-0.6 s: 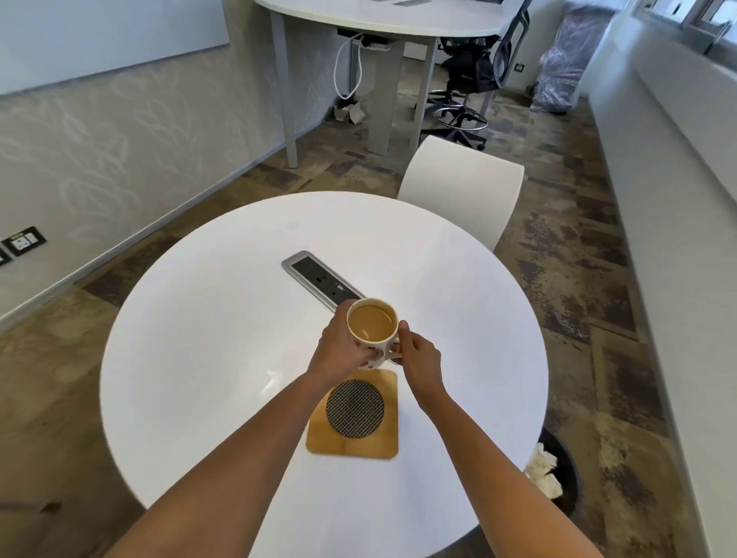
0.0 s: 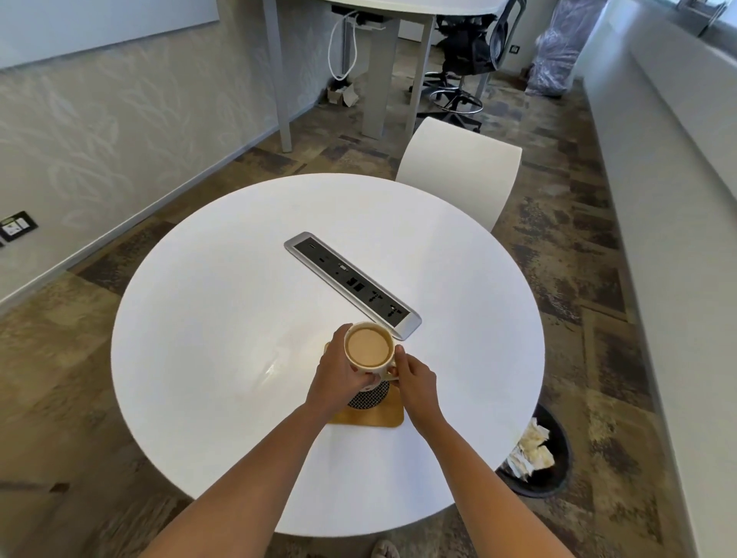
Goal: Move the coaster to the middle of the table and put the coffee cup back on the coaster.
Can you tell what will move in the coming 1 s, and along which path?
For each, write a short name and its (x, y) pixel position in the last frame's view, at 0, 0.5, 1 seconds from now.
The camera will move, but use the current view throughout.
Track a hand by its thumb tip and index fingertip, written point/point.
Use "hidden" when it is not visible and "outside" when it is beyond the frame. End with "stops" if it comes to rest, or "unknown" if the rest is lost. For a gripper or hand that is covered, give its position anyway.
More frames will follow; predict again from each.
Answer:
right hand: (399, 346)/(386, 373) (398, 350)/(390, 379) (397, 351)/(392, 359)

